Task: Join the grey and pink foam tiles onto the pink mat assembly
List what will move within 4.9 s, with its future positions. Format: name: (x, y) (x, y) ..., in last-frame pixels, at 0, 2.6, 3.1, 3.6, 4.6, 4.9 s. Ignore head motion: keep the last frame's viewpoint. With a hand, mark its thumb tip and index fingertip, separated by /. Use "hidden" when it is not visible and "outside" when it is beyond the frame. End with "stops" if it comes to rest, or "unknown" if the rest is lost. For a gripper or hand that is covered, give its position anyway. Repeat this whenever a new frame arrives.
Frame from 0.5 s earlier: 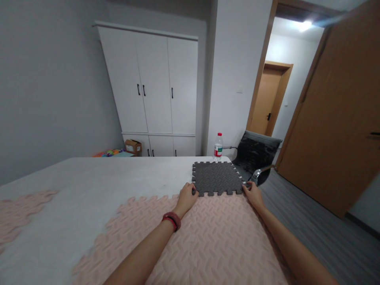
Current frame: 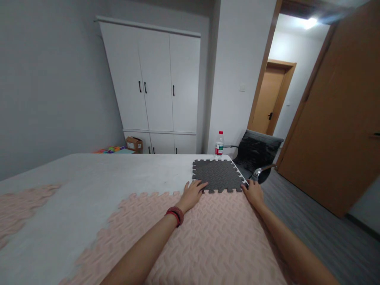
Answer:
pink foam tile: (17, 209) hidden (167, 174) (164, 176) stops
right hand: (244, 185)/(248, 180) (230, 189)/(238, 182) (198, 180)/(203, 174) (193, 183)/(192, 183) (186, 189)/(187, 182) (184, 190)/(189, 180)

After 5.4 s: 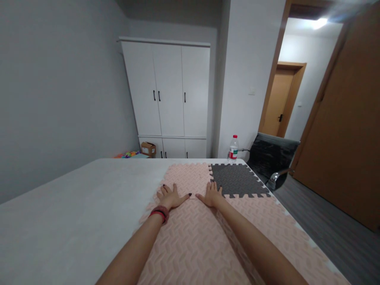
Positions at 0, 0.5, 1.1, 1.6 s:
right hand: (197, 194)/(209, 183) (204, 172)/(206, 167) (203, 169)/(206, 165) (201, 172)/(204, 167)

